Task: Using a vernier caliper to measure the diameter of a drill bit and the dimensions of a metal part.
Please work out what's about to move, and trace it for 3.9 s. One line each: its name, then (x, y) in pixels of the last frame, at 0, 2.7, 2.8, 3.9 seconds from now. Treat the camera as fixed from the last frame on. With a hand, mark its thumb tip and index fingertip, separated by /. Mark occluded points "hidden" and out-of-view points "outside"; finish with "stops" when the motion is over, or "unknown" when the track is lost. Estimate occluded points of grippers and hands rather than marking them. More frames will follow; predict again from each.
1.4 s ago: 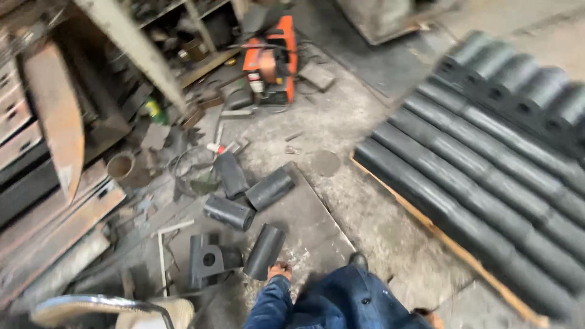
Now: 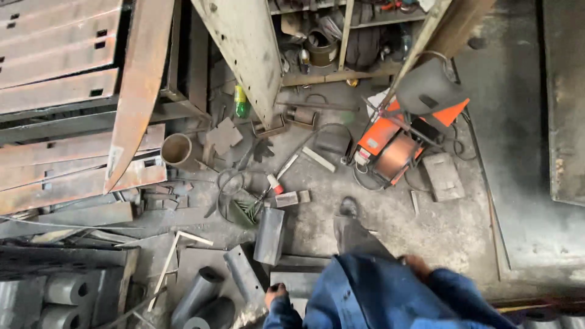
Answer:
white paper sheet: hidden (320, 111) (323, 117) (321, 228)
left hand: (283, 275)/(280, 276) (326, 175)/(297, 177) (332, 169)/(299, 168) (328, 248)/(325, 258)
right hand: (400, 250)/(398, 242) (328, 137)/(328, 138) (330, 140)/(330, 141) (335, 152)/(327, 151)

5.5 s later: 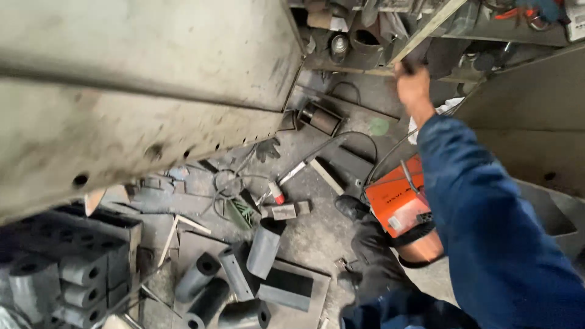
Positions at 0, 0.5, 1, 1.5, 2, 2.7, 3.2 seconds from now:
white paper sheet: hidden hidden (262, 280) (346, 238) (318, 259) (301, 206) (333, 173)
large steel twist drill bit: hidden hidden (397, 66) (326, 207) (250, 276) (257, 248) (282, 228)

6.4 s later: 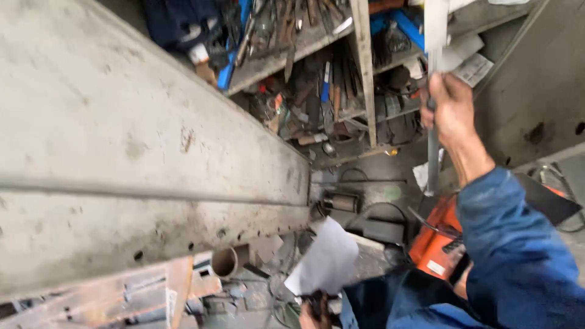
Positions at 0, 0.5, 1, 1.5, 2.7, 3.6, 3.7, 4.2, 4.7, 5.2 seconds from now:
white paper sheet: (324, 259) (299, 236) (292, 269) (292, 282) (306, 287) (305, 297) (303, 297) (304, 292) (307, 289) (308, 289)
large steel twist drill bit: (315, 306) (301, 285) (306, 308) (306, 317) outside outside outside outside stops
steel vernier caliper: (433, 82) (358, 237) (325, 299) (322, 315) outside (329, 328) (327, 328) (329, 321) (331, 315) (332, 313)
left hand: (324, 297)/(315, 297) (305, 297)/(295, 277) (306, 313)/(295, 303) (308, 323)/(296, 317) outside/(303, 322) outside outside outside outside outside
right hand: (433, 76)/(422, 88) (362, 248)/(376, 257) (325, 303)/(345, 307) (316, 314)/(336, 321) outside/(324, 325) outside/(312, 313) outside/(310, 314) outside/(307, 312) outside/(304, 306) outside/(303, 307)

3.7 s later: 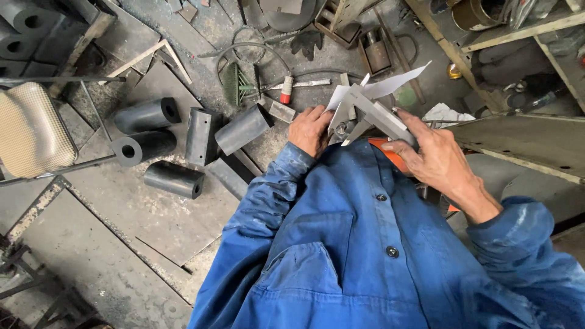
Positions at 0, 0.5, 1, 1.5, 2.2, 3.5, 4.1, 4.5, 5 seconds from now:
white paper sheet: (379, 88) (384, 85) (384, 86) (384, 88) (386, 79) (385, 77) (382, 79) (380, 81) (381, 85)
steel vernier caliper: (407, 137) (421, 136) (428, 134) (431, 133) (436, 142) (441, 142) (439, 144) (434, 142) (433, 142)
right hand: (394, 145)/(400, 111) (390, 143)/(400, 106) (390, 138)/(400, 98) (388, 142)/(400, 98) (380, 144)/(394, 106) (382, 147)/(391, 106) (381, 145)/(390, 107) (386, 141)/(393, 104) (381, 145)/(392, 107)

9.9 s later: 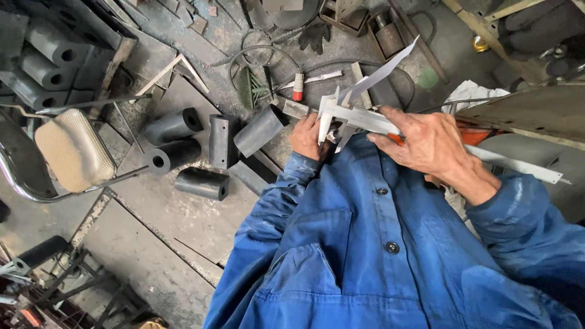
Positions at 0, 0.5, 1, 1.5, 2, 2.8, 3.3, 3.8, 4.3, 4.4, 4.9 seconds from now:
white paper sheet: (377, 75) (377, 79) (377, 81) (376, 82) (377, 79) (378, 79) (383, 77) (378, 83) (440, 91) (444, 83) (462, 95)
large steel twist drill bit: (332, 137) (333, 137) (334, 137) (332, 138) (329, 137) (330, 137) (330, 136) (326, 121) (353, 86) (362, 86) (388, 91)
steel vernier caliper: (431, 138) (429, 138) (433, 139) (432, 139) (433, 139) (434, 139) (434, 139) (428, 128) (442, 145) (446, 143) (454, 139)
left hand: (328, 136)/(328, 116) (329, 138)/(328, 118) (328, 139)/(330, 118) (327, 139)/(328, 118) (327, 137)/(327, 116) (327, 137)/(328, 117) (327, 137)/(329, 120) (340, 124)/(337, 114) (375, 97)/(373, 91) (377, 95)/(374, 91) (390, 90)/(383, 100)
right hand: (372, 139)/(382, 110) (372, 143)/(381, 112) (373, 146)/(384, 113) (373, 147)/(383, 114) (372, 147)/(384, 114) (372, 146)/(385, 114) (373, 142)/(386, 112) (399, 129)/(417, 110) (410, 130)/(422, 123) (415, 129)/(424, 123) (428, 130)/(434, 129)

